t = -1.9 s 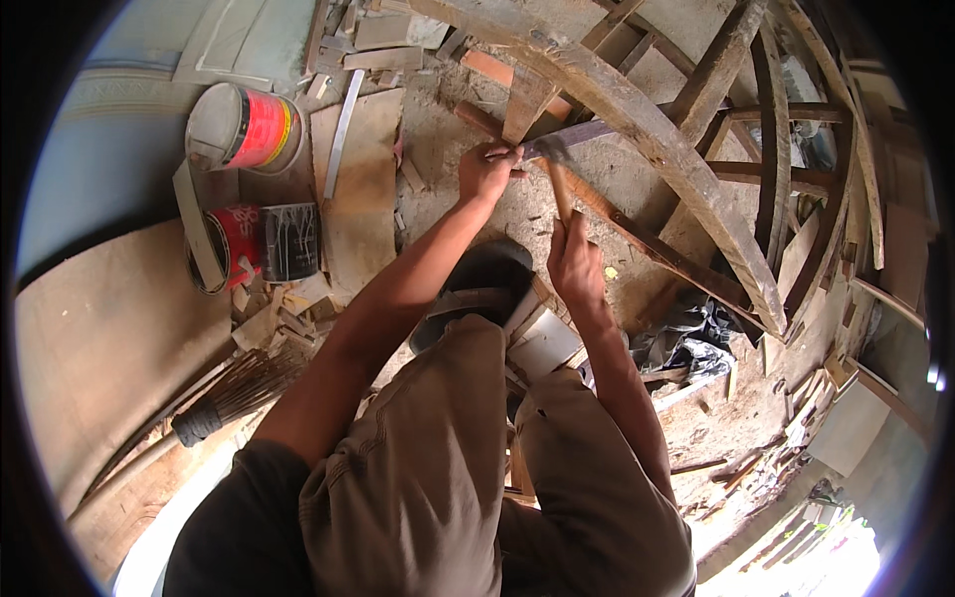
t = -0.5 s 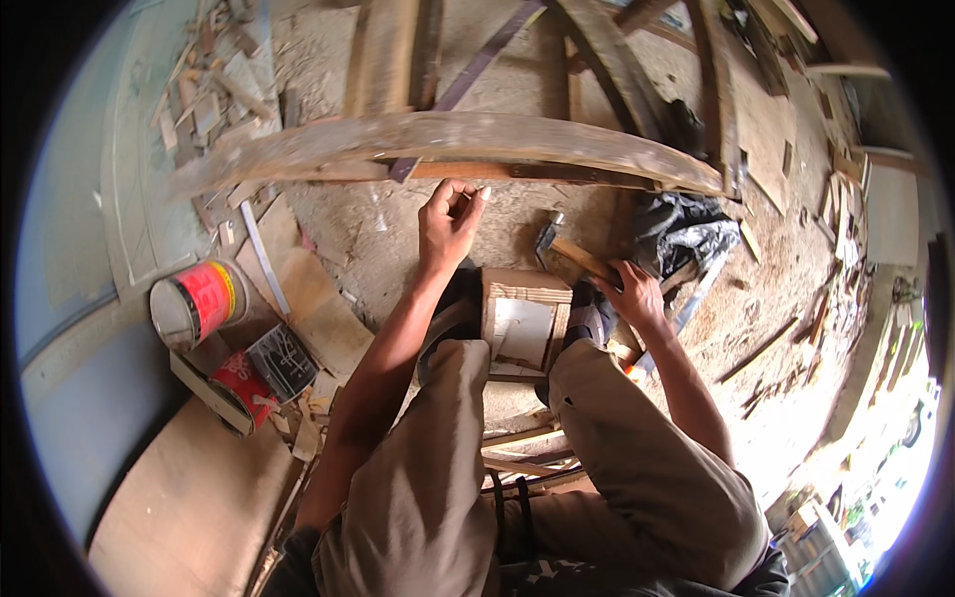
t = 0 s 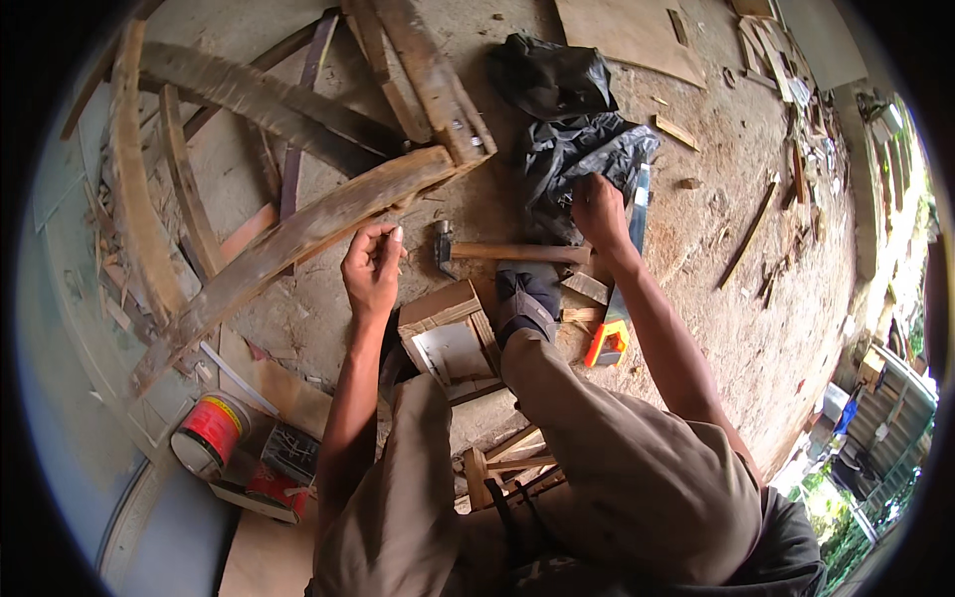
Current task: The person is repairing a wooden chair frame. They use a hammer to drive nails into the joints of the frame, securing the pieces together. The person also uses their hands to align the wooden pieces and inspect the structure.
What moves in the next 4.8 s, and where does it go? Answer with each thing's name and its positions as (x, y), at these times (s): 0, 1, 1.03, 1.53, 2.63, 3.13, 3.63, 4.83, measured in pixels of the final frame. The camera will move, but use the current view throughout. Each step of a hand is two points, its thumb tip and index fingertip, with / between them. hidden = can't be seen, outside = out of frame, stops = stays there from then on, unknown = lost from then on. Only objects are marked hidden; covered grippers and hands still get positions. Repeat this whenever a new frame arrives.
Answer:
wooden-handled claw hammer: (504, 252) (504, 252) (504, 252) (504, 252) (504, 252) (484, 245) stops
wooden chair frame: (291, 157) (291, 157) (291, 157) (291, 157) (291, 157) (291, 157) (312, 181) (308, 185)
black plastic bag: (552, 78) (540, 70) (540, 67) (565, 63) (471, 74) stops
left hand: (396, 232)/(395, 229) (414, 235)/(412, 233) (415, 238)/(413, 235) (430, 239)/(429, 237) (441, 252)/(443, 237) (387, 216)/(385, 215) (377, 217)/(360, 205) (382, 210)/(373, 206)
right hand: (578, 185)/(578, 180) (558, 98)/(558, 97) (557, 98)/(559, 97) (587, 83)/(586, 75) (471, 220)/(466, 208) (508, 254)/(509, 229) stops

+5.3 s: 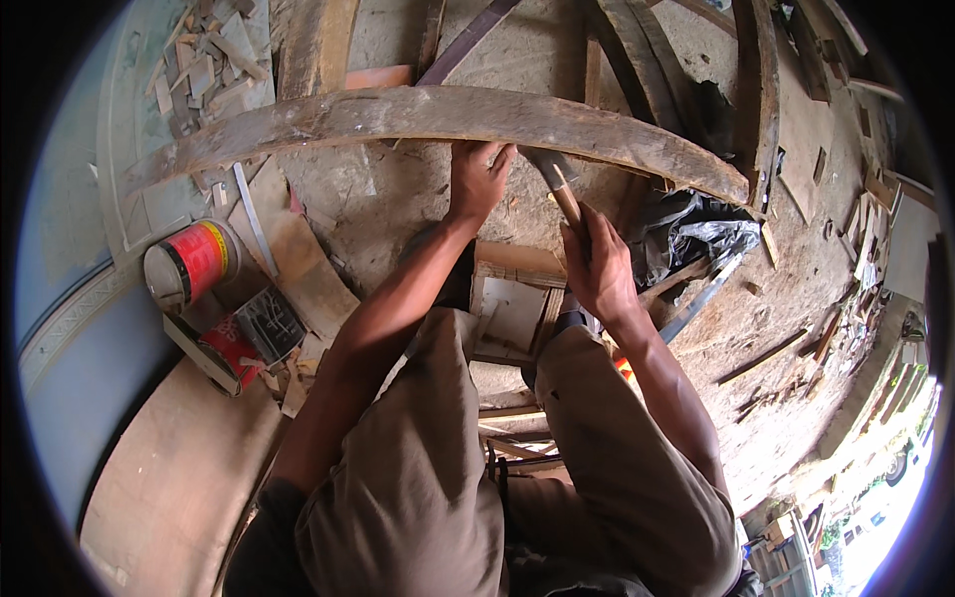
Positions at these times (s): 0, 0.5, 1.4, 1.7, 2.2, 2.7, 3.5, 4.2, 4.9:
wooden-handled claw hammer: (566, 197) (553, 181) (535, 176) (530, 180) (532, 177) (521, 184) (532, 180) (526, 183) (556, 163)
wooden chair frame: (507, 82) (503, 84) (513, 82) (514, 81) (516, 83) (516, 81) (514, 85) (513, 85) (536, 73)
right hand: (570, 233)/(581, 208) (562, 219)/(573, 193) (553, 219)/(563, 186) (551, 221)/(561, 188) (552, 222)/(558, 191) (544, 228)/(554, 198) (554, 223)/(563, 188) (550, 227)/(558, 189) (571, 208)/(580, 177)

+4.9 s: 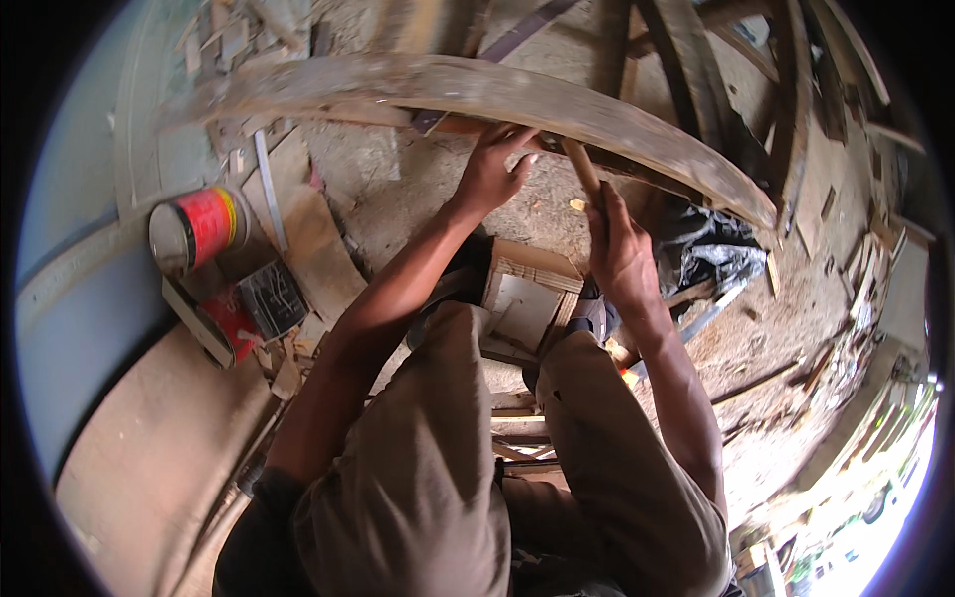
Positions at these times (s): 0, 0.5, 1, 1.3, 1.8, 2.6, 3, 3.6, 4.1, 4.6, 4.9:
wooden-handled claw hammer: (583, 172) (548, 166) (563, 172) (570, 175) (580, 170) (561, 178) (548, 190) (542, 184) (539, 190) (520, 179) (530, 177)
wooden chair frame: (582, 82) (588, 74) (588, 69) (601, 76) (599, 75) (601, 77) (604, 75) (603, 58) (608, 57) (598, 53) (599, 54)
left hand: (536, 160)/(539, 132) (534, 151)/(537, 126) (537, 154)/(539, 134) (536, 149)/(539, 125) (535, 150)/(541, 130) (535, 147)/(537, 125) (531, 144)/(538, 123) (537, 148)/(532, 105) stops
right hand: (596, 216)/(607, 188) (608, 217)/(612, 176) (612, 221)/(625, 186) (596, 220)/(610, 190) (603, 221)/(617, 195) (592, 220)/(602, 202) stops

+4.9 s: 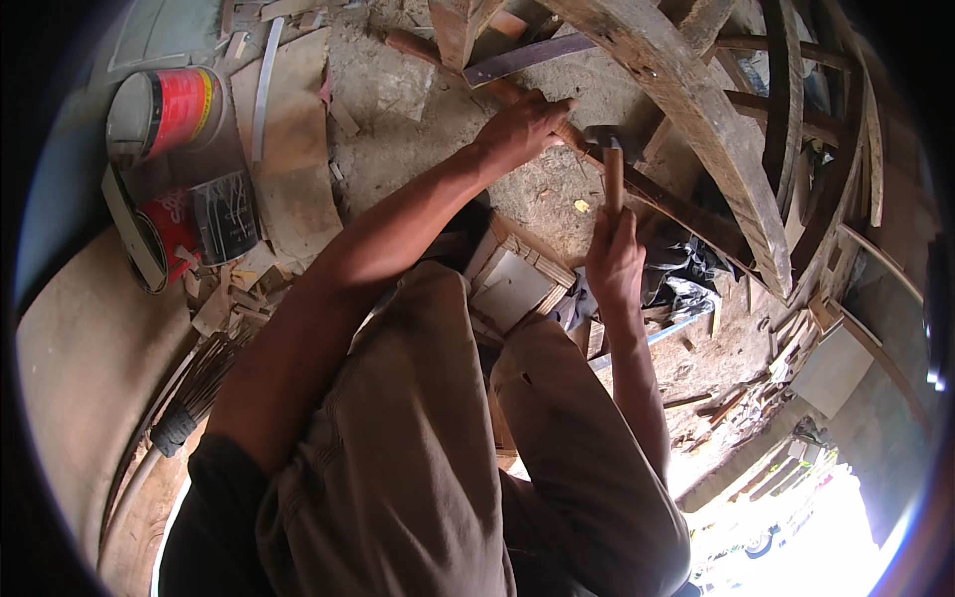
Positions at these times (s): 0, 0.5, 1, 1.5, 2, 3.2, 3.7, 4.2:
wooden-handled claw hammer: (613, 179) (581, 177) (587, 167) (610, 231) (659, 276) (678, 300) (678, 300) (625, 245)
wooden chair frame: (671, 90) (681, 97) (661, 107) (647, 106) (653, 89) stops
left hand: (561, 141)/(575, 103) (539, 130)/(561, 94) (508, 128)/(535, 100) (509, 138)/(531, 100) (555, 174)/(569, 150) (584, 231)/(593, 208) (592, 205)/(599, 192) (539, 114)/(533, 103)
right hand: (598, 216)/(612, 215) (586, 227)/(606, 185) (591, 228)/(603, 188) (587, 258)/(601, 260) (636, 285)/(654, 281) (700, 269)/(687, 263) (623, 204)/(608, 202) (609, 237)/(617, 228)

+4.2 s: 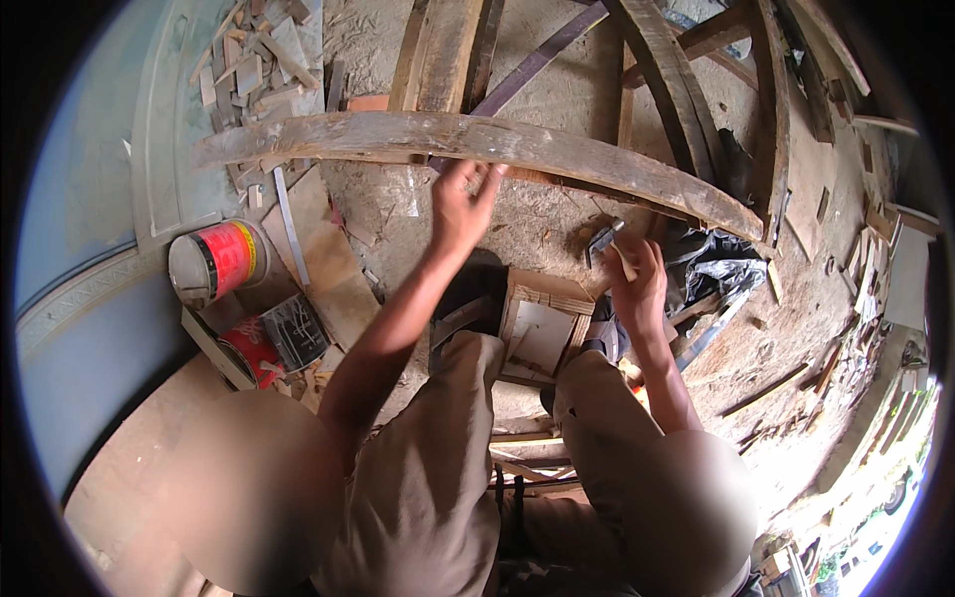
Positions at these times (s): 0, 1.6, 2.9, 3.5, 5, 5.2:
wooden-handled claw hammer: (619, 257) (529, 189) (514, 178) (516, 179) (499, 167) (499, 165)
left hand: (499, 174)/(490, 167) (470, 143)/(462, 123) (478, 147)/(467, 127) (475, 143)/(465, 126) (498, 167)/(473, 129) (499, 165)/(472, 128)
right hand: (612, 253)/(619, 241) (539, 225)/(551, 198) (532, 205)/(545, 197) (532, 207)/(542, 192) (530, 211)/(542, 199) (530, 203)/(539, 192)

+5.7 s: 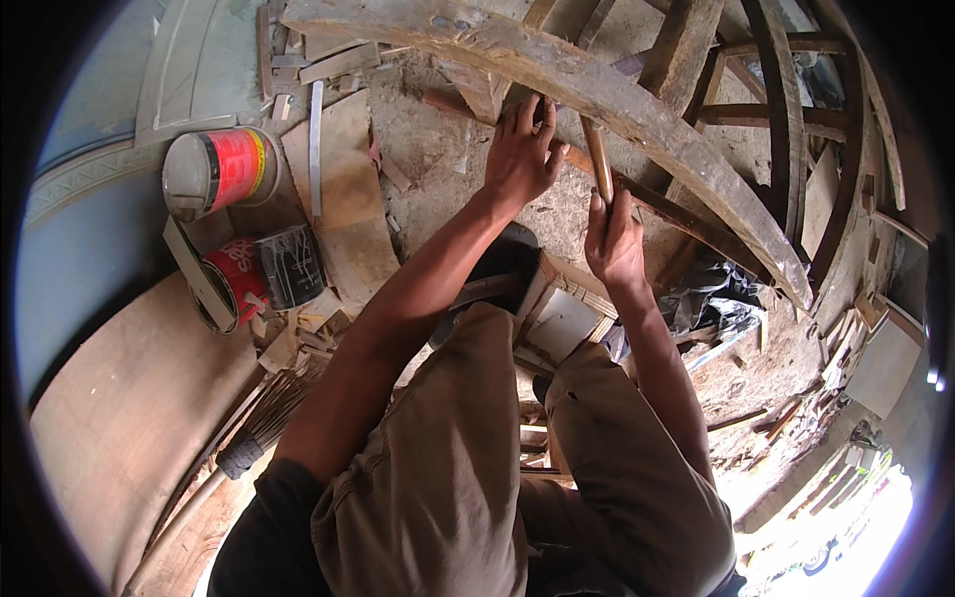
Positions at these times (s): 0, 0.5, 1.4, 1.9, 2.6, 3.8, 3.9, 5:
wooden-handled claw hammer: (598, 161) (605, 161) (604, 163) (595, 156) (661, 339) (653, 500) stops
wooden chair frame: (657, 119) (654, 115) (660, 117) (652, 118) (726, 133) (864, 140) (889, 140) (743, 14)
left hand: (563, 149)/(549, 106) (556, 147)/(537, 101) (553, 168)/(531, 118) (548, 176)/(528, 125) (493, 124)/(490, 95) unknown
right hand: (595, 200)/(606, 194) (603, 195)/(612, 192) (599, 196)/(612, 191) (585, 196)/(603, 181) (654, 305)/(672, 294) unknown

